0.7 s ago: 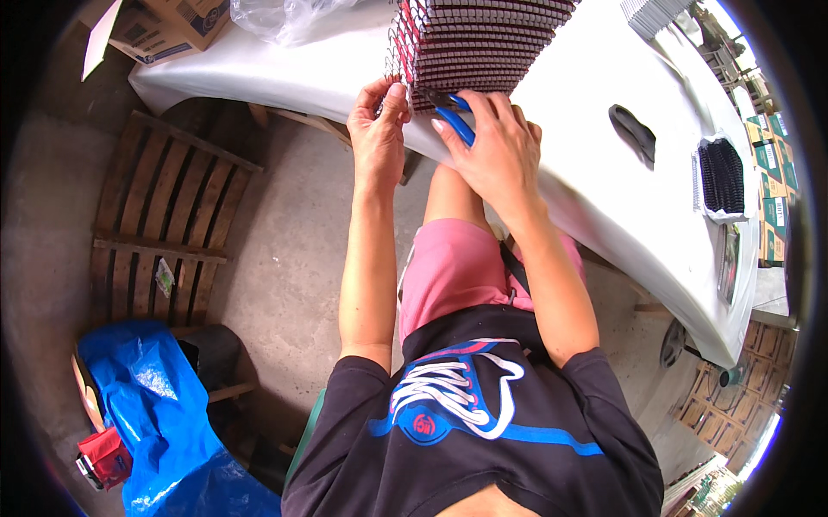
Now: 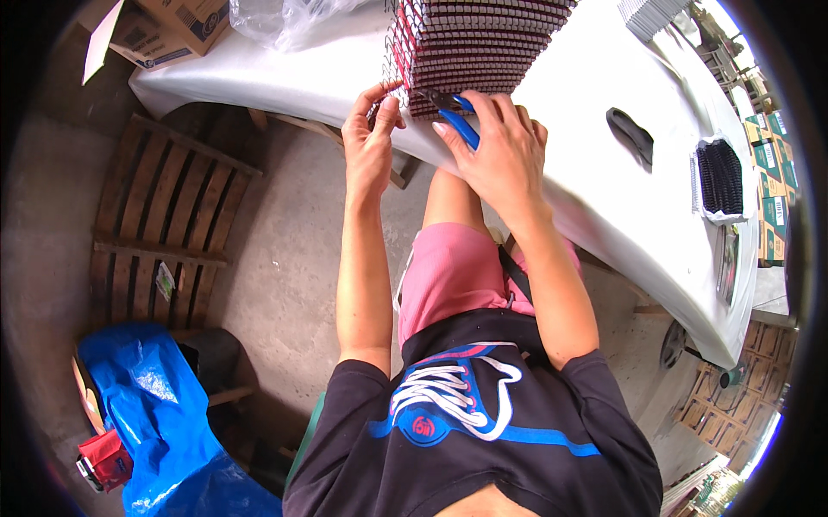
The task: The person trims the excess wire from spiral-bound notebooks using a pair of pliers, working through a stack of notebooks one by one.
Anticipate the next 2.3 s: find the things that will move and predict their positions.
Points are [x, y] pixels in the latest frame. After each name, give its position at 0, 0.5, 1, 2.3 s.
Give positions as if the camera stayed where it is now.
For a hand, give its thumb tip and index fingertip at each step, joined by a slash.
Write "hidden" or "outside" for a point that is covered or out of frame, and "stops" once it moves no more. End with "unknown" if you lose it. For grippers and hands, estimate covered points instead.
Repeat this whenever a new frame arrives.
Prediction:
blue-handled pliers: [453, 115] [448, 112] [450, 108] [442, 102]
left hand: [393, 97]/[397, 84] [373, 97]/[388, 87] [392, 81]/[397, 73] [392, 86]/[396, 73]
right hand: [444, 128]/[468, 101] [442, 130]/[461, 109] [441, 123]/[463, 97] [429, 117]/[453, 99]

